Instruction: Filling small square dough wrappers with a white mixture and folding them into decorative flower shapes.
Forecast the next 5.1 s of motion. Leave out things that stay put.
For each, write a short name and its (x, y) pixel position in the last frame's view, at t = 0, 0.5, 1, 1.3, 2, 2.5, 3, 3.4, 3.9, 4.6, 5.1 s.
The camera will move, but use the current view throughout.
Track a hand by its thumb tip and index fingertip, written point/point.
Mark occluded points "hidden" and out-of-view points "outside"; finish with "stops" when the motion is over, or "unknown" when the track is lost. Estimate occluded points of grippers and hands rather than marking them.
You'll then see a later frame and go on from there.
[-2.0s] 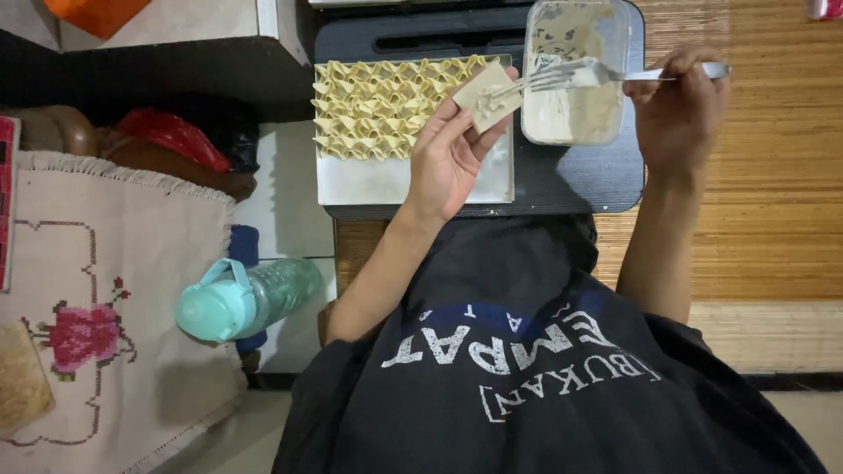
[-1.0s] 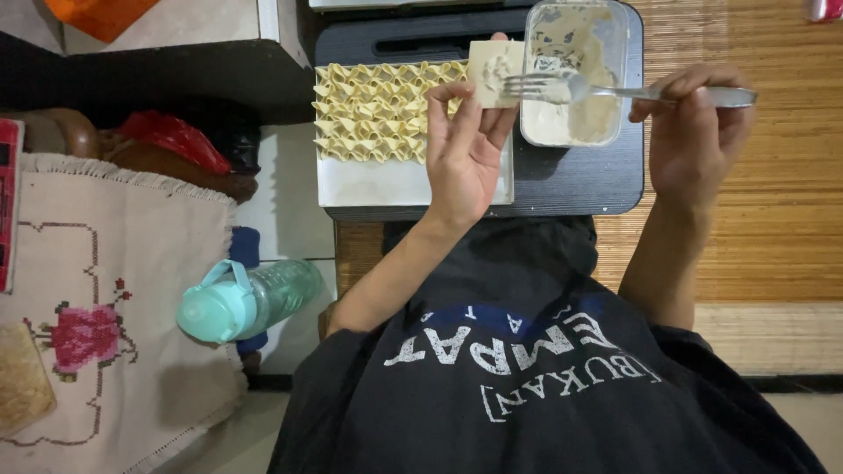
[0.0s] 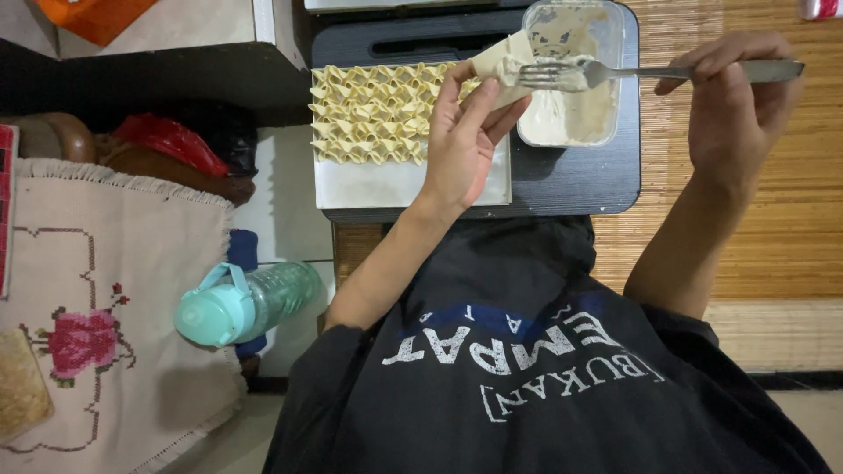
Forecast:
metal fork: (656, 72) (650, 85) (620, 137) stops
pale yellow dough wrapper with filling: (504, 68) (475, 100) (475, 134) (471, 139) (477, 149) (487, 142) (497, 144) (492, 141) (503, 131) stops
left hand: (492, 88)/(487, 73) (455, 117)/(449, 89) (464, 158)/(450, 129) (462, 165)/(441, 134) (477, 166)/(444, 133) (482, 154)/(459, 122) (494, 149)/(486, 121) (492, 148)/(480, 127) (517, 165)/(503, 143) (497, 154)/(474, 117) (492, 155)/(481, 128)
right hand: (717, 55)/(707, 66) (662, 83)/(650, 97) (608, 174)/(614, 136) (558, 168)/(562, 143) (496, 147)/(498, 122) (501, 157)/(511, 121) (506, 152)/(516, 128) (506, 140)/(523, 114) (495, 135)/(508, 118) (495, 145)/(506, 114) (489, 148)/(501, 115)

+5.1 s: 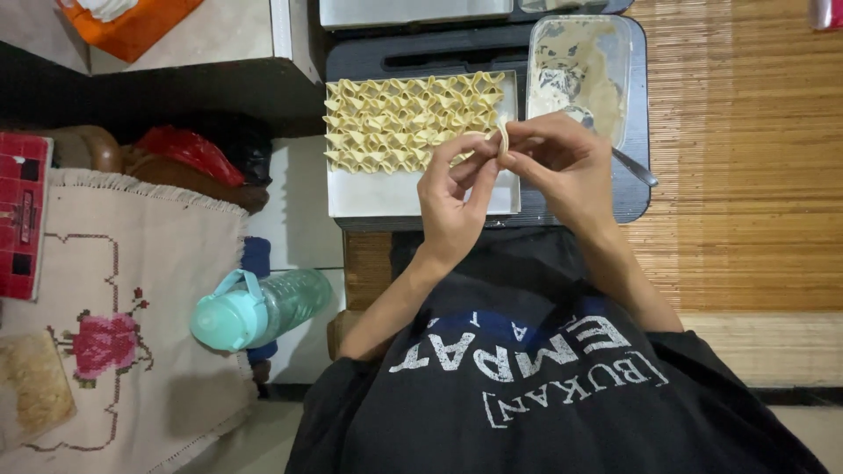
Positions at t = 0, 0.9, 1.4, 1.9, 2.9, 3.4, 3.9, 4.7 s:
left hand: (497, 162)/(486, 136) (481, 151)/(484, 130) (477, 159)/(479, 119) (513, 174)/(482, 107) (519, 183)/(491, 112) (507, 163)/(487, 115) (499, 154)/(478, 119) (495, 152)/(475, 118)
right hand: (493, 156)/(505, 124) (514, 136)/(521, 113) (526, 137)/(533, 123) (515, 148)/(527, 132) (521, 146)/(523, 137) (519, 145)/(525, 133) (505, 149)/(512, 136) (511, 149)/(521, 140)

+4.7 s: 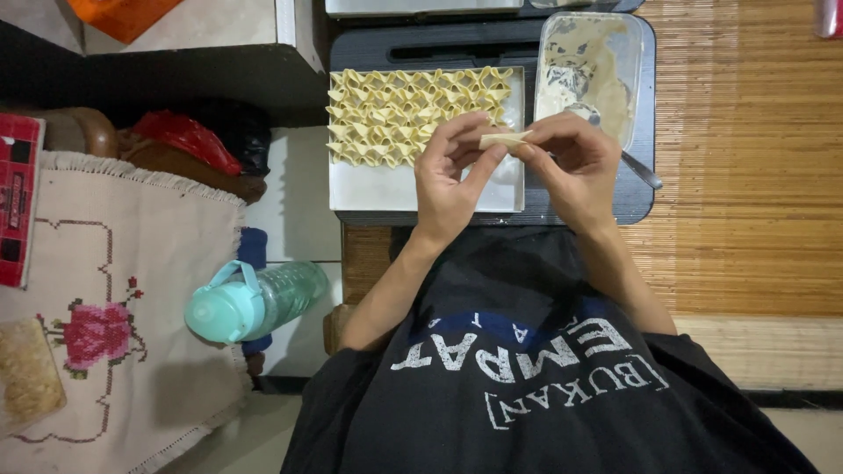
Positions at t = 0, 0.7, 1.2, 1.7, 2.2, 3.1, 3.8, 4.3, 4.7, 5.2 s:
pale yellow dough wrapper with filling: (504, 140) (503, 146) (503, 155) (502, 157) (503, 153) (514, 153) (515, 154) (516, 153) (526, 146) (501, 142)
left hand: (504, 147)/(485, 112) (512, 156)/(490, 117) (511, 161)/(494, 129) (508, 162)/(494, 132) (507, 155)/(494, 131) (512, 160)/(486, 120) (516, 158)/(488, 119) (517, 161)/(489, 124) (512, 156)/(503, 110) (503, 147)/(495, 132)
right hand: (519, 145)/(530, 136) (518, 148)/(527, 144) (521, 153)/(519, 150) (514, 163)/(514, 146) (515, 157)/(517, 138) (524, 158)/(530, 147) (513, 167)/(522, 149) (514, 160)/(520, 147) (524, 142)/(530, 130) (518, 160)/(530, 148)

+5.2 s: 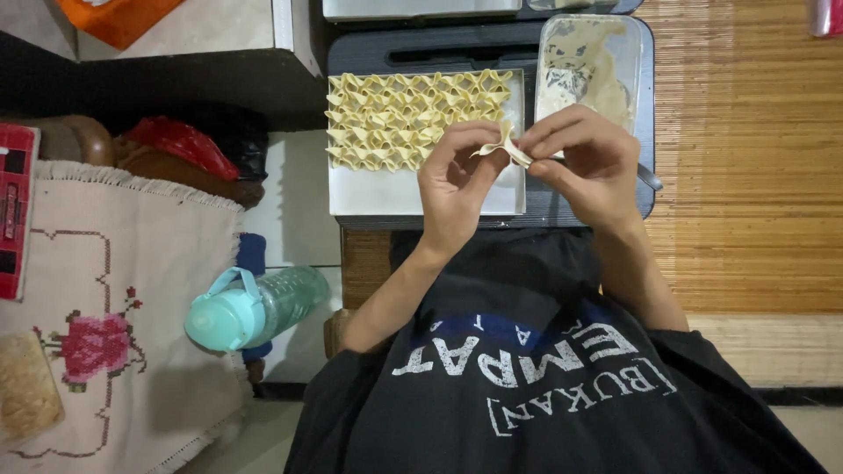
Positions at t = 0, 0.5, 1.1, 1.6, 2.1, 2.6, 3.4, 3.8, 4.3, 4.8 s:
left hand: (508, 151)/(500, 136) (503, 152)/(498, 140) (505, 152)/(497, 140) (519, 153)/(501, 125) (517, 157)/(487, 110) (527, 167)/(507, 129) (501, 154)/(515, 140) (500, 154)/(514, 138) (500, 148)/(512, 134) (506, 154)/(514, 135)
right hand: (523, 163)/(535, 152) (526, 156)/(534, 149) (521, 156)/(522, 155) (521, 148)/(525, 145) (526, 137)/(530, 138) (528, 132)/(534, 132) (525, 147)/(529, 132) (540, 134)/(537, 116) (527, 148)/(534, 133) (524, 158)/(530, 144)

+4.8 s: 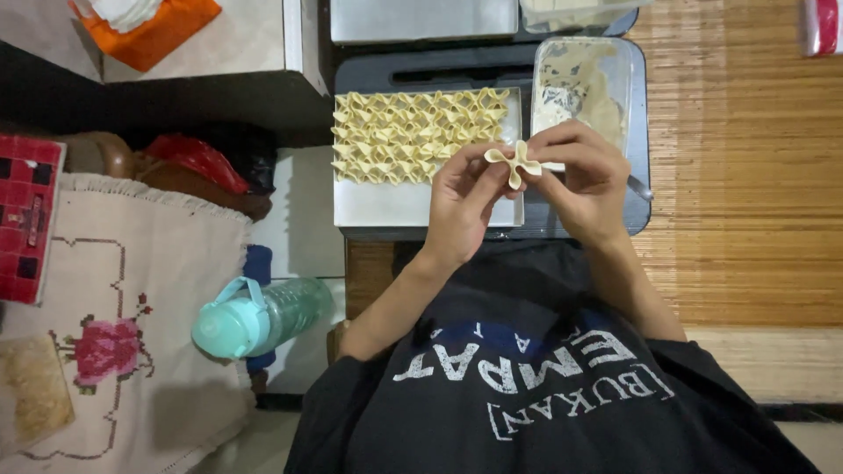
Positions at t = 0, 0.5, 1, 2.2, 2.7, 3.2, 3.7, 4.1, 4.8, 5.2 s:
pale yellow dough wrapper with filling: (515, 163) (520, 170) (524, 175) (524, 170) (520, 172) (517, 165) (509, 177) (498, 169) (506, 169) (505, 171)
left hand: (502, 166)/(510, 148) (516, 174)/(516, 156) (524, 181)/(518, 161) (525, 177)/(499, 155) (522, 177)/(487, 160) (503, 182)/(475, 162) (515, 179)/(488, 155) (499, 175)/(469, 157) (504, 173)/(476, 151) (504, 171)/(485, 159)
right hand: (520, 169)/(525, 155) (519, 173)/(525, 158) (521, 172)/(523, 159) (522, 169)/(525, 160) (525, 166)/(528, 153) (519, 173)/(525, 163) (512, 177)/(515, 167) (506, 178)/(519, 152) (511, 170)/(515, 162) (508, 171)/(510, 164)

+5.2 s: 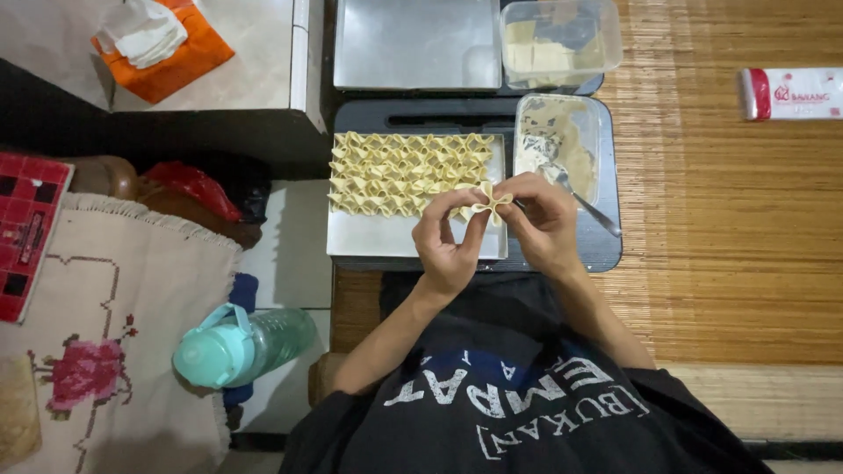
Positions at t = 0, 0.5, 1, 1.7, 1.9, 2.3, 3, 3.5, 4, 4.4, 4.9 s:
pale yellow dough wrapper with filling: (493, 204) (479, 196) (488, 202) (477, 196) (485, 194) (484, 199) (468, 190) (482, 189) (489, 213) (486, 208) (486, 207)
left hand: (492, 204)/(475, 192) (476, 200)/(453, 189) (486, 207)/(460, 185) (474, 200)/(446, 186) (472, 207)/(455, 187) (483, 204)/(457, 178) (464, 198)/(448, 184) (442, 201)/(433, 182) (472, 217)/(474, 198) stops
right hand: (495, 204)/(497, 198) (478, 215)/(491, 197) (494, 201)/(496, 191) (481, 212)/(496, 196) (486, 197)/(492, 185) (486, 198)/(488, 189) (471, 217)/(482, 187) (486, 193)/(494, 185) (492, 221)/(494, 216) (494, 214)/(489, 203) (494, 228)/(489, 222)

